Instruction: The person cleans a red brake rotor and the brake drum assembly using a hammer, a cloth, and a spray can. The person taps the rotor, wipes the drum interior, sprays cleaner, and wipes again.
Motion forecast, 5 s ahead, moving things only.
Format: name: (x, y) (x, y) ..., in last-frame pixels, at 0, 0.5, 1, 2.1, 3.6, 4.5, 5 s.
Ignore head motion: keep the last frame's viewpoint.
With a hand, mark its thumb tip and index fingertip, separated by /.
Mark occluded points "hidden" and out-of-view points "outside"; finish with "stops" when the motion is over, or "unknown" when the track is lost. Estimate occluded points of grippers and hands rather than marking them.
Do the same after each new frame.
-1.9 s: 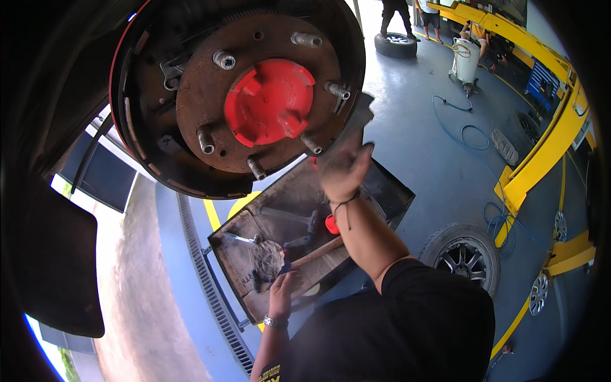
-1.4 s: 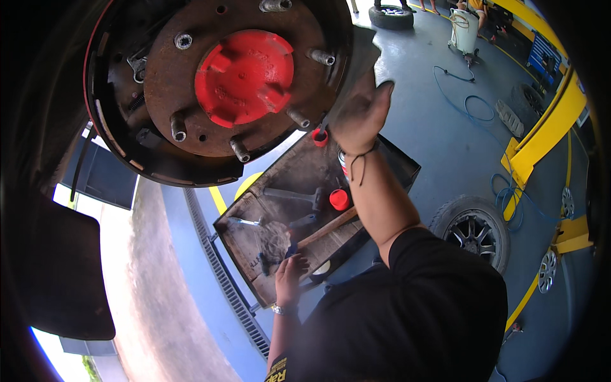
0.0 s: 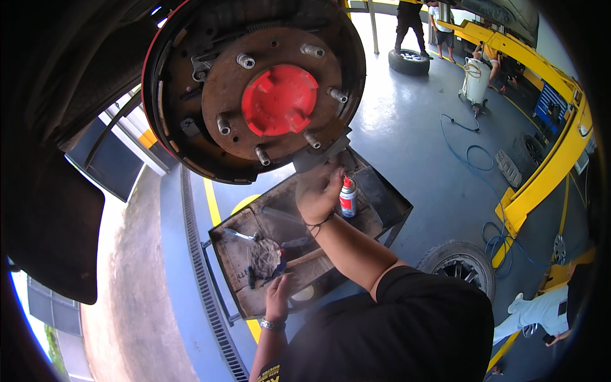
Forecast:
dark sandpaper sheet: (320, 157) (363, 38) (368, 93) hidden (386, 346) (382, 372) (378, 372)
left hand: (283, 277)/(292, 275) (267, 284)/(278, 281) (257, 274)/(267, 271) (289, 313)/(289, 313) (350, 346)/(348, 341) (381, 314)/(377, 319) (390, 308)/(387, 315)
right hand: (345, 165)/(336, 133) (390, 24)/outside (385, 98)/(359, 71) (354, 248)/(349, 242) (389, 347)/(385, 350) (383, 373)/(379, 376) (379, 374)/(376, 377)

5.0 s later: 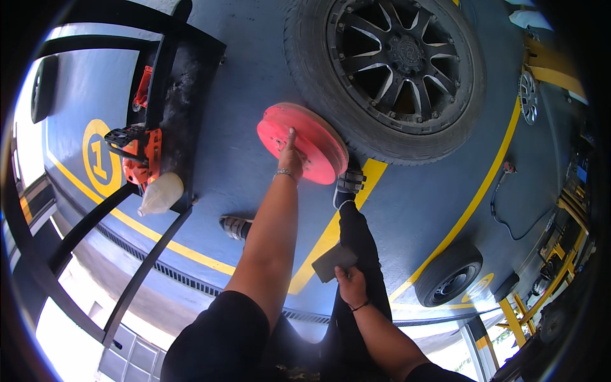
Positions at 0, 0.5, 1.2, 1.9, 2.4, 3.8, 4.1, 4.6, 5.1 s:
dark sandpaper sheet: (334, 262) (333, 249) hidden hidden hidden (93, 337) (92, 324) hidden (85, 325)
red brake drum: (302, 143) (252, 233) hidden (63, 307) (65, 338) hidden hidden hidden (49, 328)
left hand: (286, 130)/(298, 139) (221, 232)/(250, 229) unknown
right hand: (337, 268)/(336, 269) (344, 251)/(328, 234) unknown

